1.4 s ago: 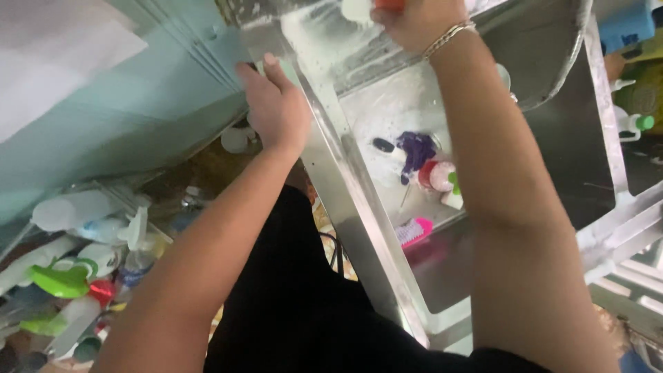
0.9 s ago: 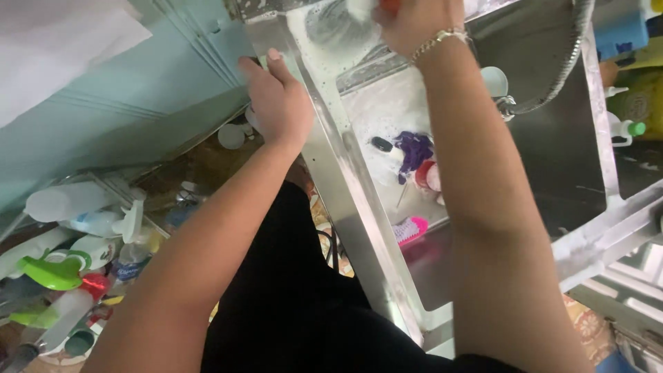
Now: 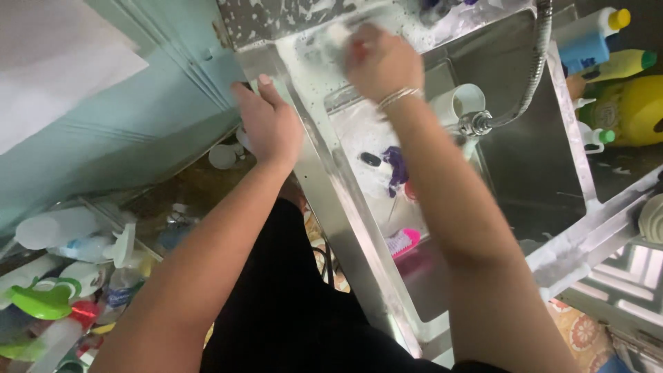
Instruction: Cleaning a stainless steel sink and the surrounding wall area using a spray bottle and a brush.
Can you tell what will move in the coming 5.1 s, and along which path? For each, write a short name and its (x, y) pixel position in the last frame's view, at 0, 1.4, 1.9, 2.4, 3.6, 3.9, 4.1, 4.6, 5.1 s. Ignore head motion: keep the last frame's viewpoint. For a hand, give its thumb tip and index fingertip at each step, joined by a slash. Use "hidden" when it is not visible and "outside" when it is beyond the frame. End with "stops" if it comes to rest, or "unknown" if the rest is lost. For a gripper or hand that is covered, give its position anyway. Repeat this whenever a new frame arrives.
orange and white scrub brush: (350, 42) (448, 158) (479, 195) (486, 193) (459, 173) (492, 197) (485, 190) (414, 156) (401, 147)
left hand: (265, 74)/(256, 82) (265, 72)/(256, 74) (252, 76)/(247, 71) (253, 79)/(252, 75) (259, 81)/(251, 73) (258, 79)/(251, 77) stops
right hand: (359, 49)/(364, 39) (427, 134)/(430, 137) (454, 132)/(442, 147) (465, 133)/(451, 131) (415, 145)/(408, 154) (468, 130)/(454, 133) (460, 136)/(449, 136) (384, 143)/(385, 139) (376, 141)/(378, 138)

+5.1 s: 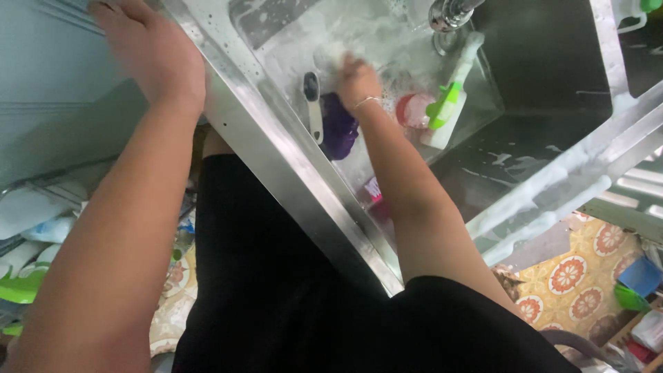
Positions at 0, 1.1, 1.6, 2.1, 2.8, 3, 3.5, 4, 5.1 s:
orange and white scrub brush: (340, 58) outside (367, 75) (362, 95) stops
red spray bottle with green trigger: (421, 110) (421, 110) (421, 110) (424, 114) (357, 88) (343, 68) (342, 59) (316, 85) (396, 72)
white spray bottle with teal label: (452, 100) (452, 100) (452, 100) (452, 100) (452, 100) (452, 100) (452, 100) (452, 100) (425, 90)
left hand: (124, 0)/outside outside outside outside outside outside outside stops
right hand: (344, 67)/(348, 63) outside (340, 89)/(351, 75) (418, 95)/(449, 104) (345, 68)/(357, 42) (323, 42)/(330, 32) (319, 31)/(329, 24) (283, 69)/(295, 57) (420, 60)/(436, 55)

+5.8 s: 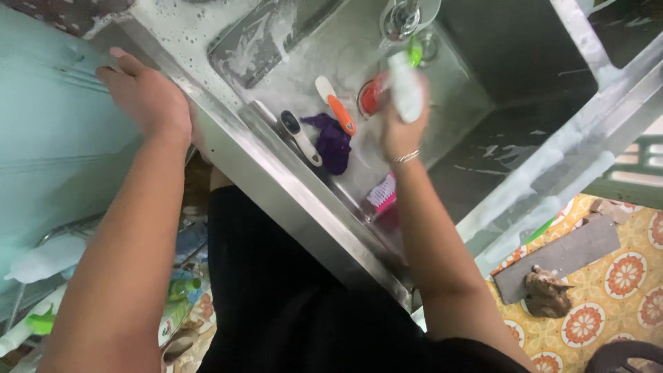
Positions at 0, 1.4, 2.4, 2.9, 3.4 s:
orange and white scrub brush: (336, 105) (336, 105) (280, 33) outside outside
white spray bottle with teal label: (405, 91) (436, 104) (433, 112) stops
left hand: (120, 55)/(116, 59) (114, 54)/(117, 52) (106, 53)/(98, 67) (104, 49)/(102, 58) (102, 51)/(104, 59)
right hand: (392, 88)/(410, 69) (417, 96)/(477, 86) (287, 32)/(290, 22) (306, 8)/(306, 4) (308, 0)/(306, 1)

